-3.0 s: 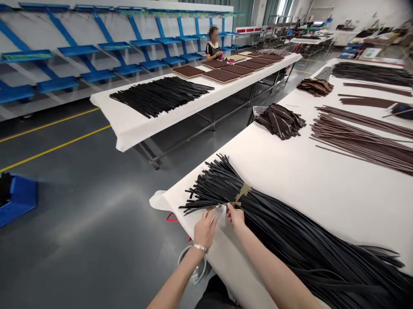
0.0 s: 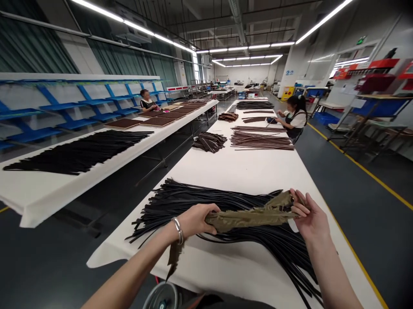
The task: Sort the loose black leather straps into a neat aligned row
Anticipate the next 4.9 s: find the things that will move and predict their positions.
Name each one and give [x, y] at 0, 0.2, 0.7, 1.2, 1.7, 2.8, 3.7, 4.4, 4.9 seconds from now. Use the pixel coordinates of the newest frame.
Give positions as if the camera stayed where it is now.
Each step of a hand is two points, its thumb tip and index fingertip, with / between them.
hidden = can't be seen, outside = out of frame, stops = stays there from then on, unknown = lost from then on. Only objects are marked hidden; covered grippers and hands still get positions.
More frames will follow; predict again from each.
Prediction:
olive fabric tie: [236, 221] [243, 236] [238, 263] [227, 236] [220, 235] [231, 245] [240, 226] outside outside
olive fabric tie with white tag: [258, 216] [263, 228] [256, 221] [257, 203] [222, 222] [231, 232] [247, 220] outside outside
left hand: [213, 232]/[219, 214] [230, 251]/[236, 207] [245, 228]/[240, 233] [233, 213]/[230, 213] [220, 212]/[219, 217] [225, 231]/[228, 220] [226, 248]/[227, 250] outside outside
right hand: [306, 196]/[300, 192] [287, 195]/[284, 191] [272, 257]/[275, 249] [269, 205]/[260, 205] [231, 235]/[224, 224] [231, 231]/[235, 249] [265, 198]/[266, 207] [214, 274]/[216, 270] [227, 298]/[230, 303]

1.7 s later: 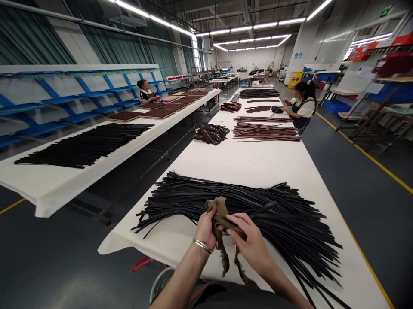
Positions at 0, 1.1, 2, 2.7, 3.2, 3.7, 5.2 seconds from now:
pile of black leather straps: [242, 208] [242, 208] [242, 208] [242, 208] [242, 208] [242, 208] [222, 204]
olive fabric tie: [221, 230] [232, 238] [241, 221] outside outside [118, 295] hidden
olive fabric tie with white tag: [223, 216] [232, 226] [248, 215] [164, 304] [105, 304] [124, 289] hidden
left hand: [220, 207]/[219, 211] [226, 225]/[229, 215] [226, 243]/[228, 244] [157, 304]/[160, 299] [90, 298]/[93, 298] [114, 289]/[109, 295] [240, 232]/[252, 221]
right hand: [231, 230]/[225, 219] [232, 225]/[236, 242] [268, 194]/[268, 203] [215, 265]/[217, 260] [228, 287]/[231, 290] [210, 255]/[216, 261] [276, 221]/[276, 210]

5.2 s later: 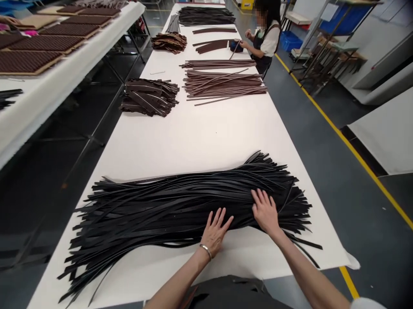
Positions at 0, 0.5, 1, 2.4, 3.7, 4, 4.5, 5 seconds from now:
pile of black leather straps: [194, 209] [208, 213] [201, 211] [192, 201] [196, 203] [197, 208] [195, 205] [195, 204]
left hand: [223, 232]/[234, 218] [211, 231]/[209, 212] [187, 207]/[184, 192] [180, 178]/[176, 169] [166, 178]/[166, 172] [165, 189]/[166, 178] [162, 183]/[163, 181] [165, 178]/[167, 175]
right hand: [257, 207]/[255, 194] [245, 212]/[249, 197] [235, 205]/[234, 190] [223, 168]/[220, 163] [255, 162]/[253, 160] [232, 177]/[231, 168] [233, 173]/[234, 165] [233, 167]/[234, 166]

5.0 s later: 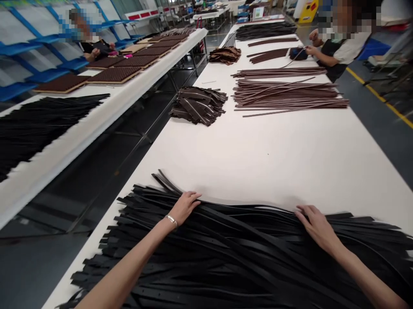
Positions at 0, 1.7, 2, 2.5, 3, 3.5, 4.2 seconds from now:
pile of black leather straps: [232, 257] [217, 214] stops
black leather strap: hidden [260, 172] [250, 174] [257, 173] [255, 173] stops
left hand: [199, 202]/[201, 198] [202, 169]/[202, 169] [207, 171]/[207, 168] [217, 171]/[219, 167] [219, 174]/[220, 174] [218, 172]/[220, 172] [219, 172]/[221, 171]

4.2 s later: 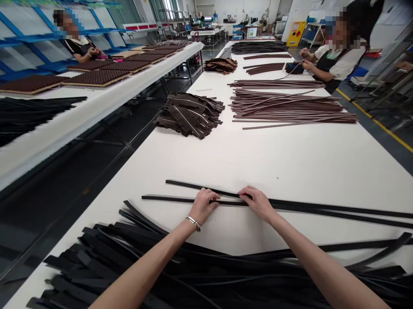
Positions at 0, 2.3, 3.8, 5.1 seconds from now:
small bunch of black leather straps: hidden [274, 207] [263, 204] [265, 208]
left hand: [217, 203]/[220, 202] [223, 203]/[226, 202] [200, 238]/[202, 229] [223, 245]/[225, 245]
right hand: [241, 196]/[237, 197] [302, 238]/[288, 233] [249, 206]/[240, 200] [247, 206]/[238, 201]

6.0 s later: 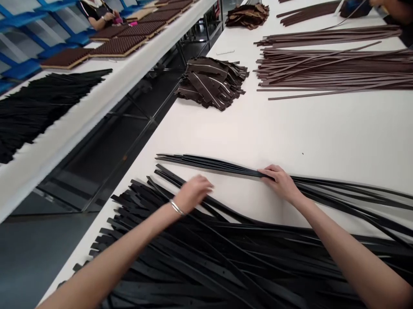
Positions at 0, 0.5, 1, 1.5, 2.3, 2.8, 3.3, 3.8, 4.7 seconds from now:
black leather strap: hidden hidden hidden hidden [255, 217] [266, 194] [261, 210] [260, 209] hidden
left hand: [207, 188]/[208, 188] [226, 235]/[224, 230] [235, 191]/[238, 194] [202, 172]/[202, 167] [242, 216]/[247, 208] [240, 185]/[241, 185] [229, 195]/[233, 193] [231, 187]/[235, 191] [237, 169]/[239, 164]
right hand: [262, 177]/[256, 171] [263, 177]/[256, 171] [260, 176]/[254, 170] [260, 177]/[255, 171] [260, 177]/[255, 170] [259, 176]/[254, 170] [259, 176]/[254, 170] [260, 176]/[254, 170] [339, 197]/[329, 186]

